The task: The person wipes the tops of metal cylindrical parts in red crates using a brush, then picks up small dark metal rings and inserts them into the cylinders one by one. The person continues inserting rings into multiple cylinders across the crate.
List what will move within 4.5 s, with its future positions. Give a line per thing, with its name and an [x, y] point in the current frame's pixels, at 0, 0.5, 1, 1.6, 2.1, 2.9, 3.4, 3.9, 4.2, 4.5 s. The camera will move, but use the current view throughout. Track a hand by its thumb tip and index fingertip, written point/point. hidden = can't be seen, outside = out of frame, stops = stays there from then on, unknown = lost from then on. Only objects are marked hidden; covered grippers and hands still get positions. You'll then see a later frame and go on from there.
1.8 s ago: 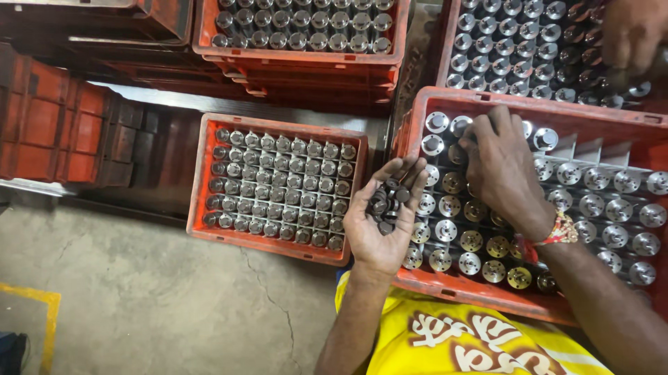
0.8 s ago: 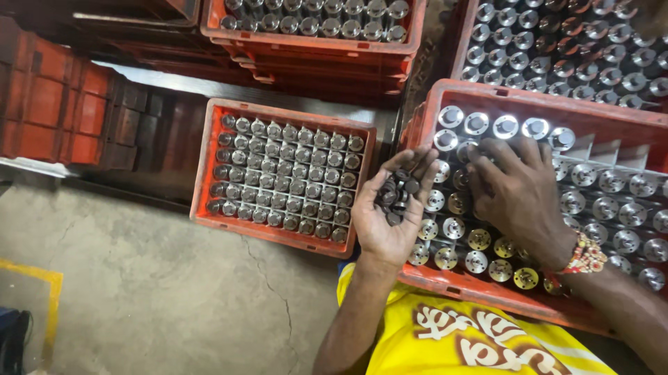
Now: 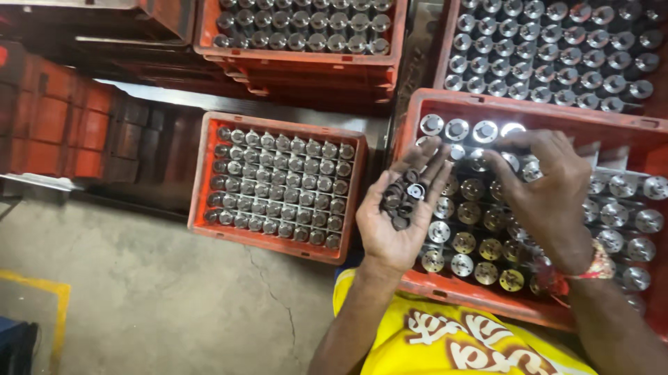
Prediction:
handful of small dark metal rings: [403, 198] [398, 196] [414, 210] [422, 214] [422, 217] [424, 214] [424, 216] stops
small dark metal ring: hidden hidden [416, 188] [523, 158] [517, 158] [512, 166] stops
small dark metal ring: hidden hidden hidden hidden hidden [443, 216] [546, 171] [539, 169] stops
small dark metal ring: hidden hidden hidden hidden hidden hidden hidden hidden [442, 203] [528, 188]
left hand: [384, 173]/[413, 150] [381, 171]/[409, 149] [397, 180]/[425, 159] [411, 184]/[446, 160] [412, 188]/[449, 165] [411, 185]/[449, 165] [413, 190]/[447, 176] [412, 190]/[446, 173] [410, 188]/[447, 163] [412, 190]/[446, 171]
right hand: [477, 161]/[490, 148] [482, 192]/[489, 169] [434, 199]/[427, 182] [525, 164]/[526, 158] [525, 167]/[528, 150] [453, 231]/[454, 217] [557, 179]/[555, 169] [542, 171]/[538, 154] [449, 219]/[453, 198] [526, 192]/[533, 185]

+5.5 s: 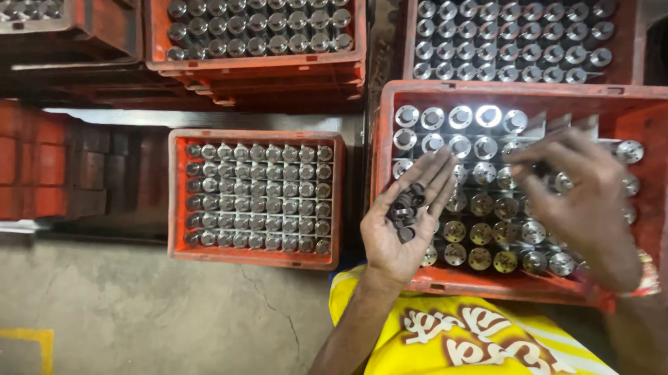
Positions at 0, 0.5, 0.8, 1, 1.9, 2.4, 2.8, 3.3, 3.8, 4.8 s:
handful of small dark metal rings: [406, 209] [411, 216] [414, 217] [418, 216] [430, 222] [428, 224] [420, 219] [417, 216] [430, 223] [431, 220]
small dark metal ring: hidden [459, 170] [521, 155] [566, 154] stops
small dark metal ring: hidden hidden hidden hidden hidden [473, 212] [596, 157] stops
small dark metal ring: hidden hidden hidden hidden hidden hidden hidden hidden [455, 209] [635, 159]
left hand: [393, 185]/[429, 158] [405, 187]/[439, 160] [410, 190]/[438, 174] [407, 192]/[430, 187] [422, 192]/[459, 173] [421, 191]/[452, 179] [406, 193]/[427, 192] [404, 190]/[431, 179] [423, 192]/[459, 171] [420, 193]/[451, 180]
right hand: [501, 171]/[499, 158] [460, 181]/[464, 164] [520, 163]/[531, 156] [571, 163]/[584, 157] [498, 208]/[502, 192] [479, 218]/[488, 205] [599, 168]/[623, 161] [566, 171]/[566, 154] [458, 220]/[464, 204] [601, 183]/[607, 178]

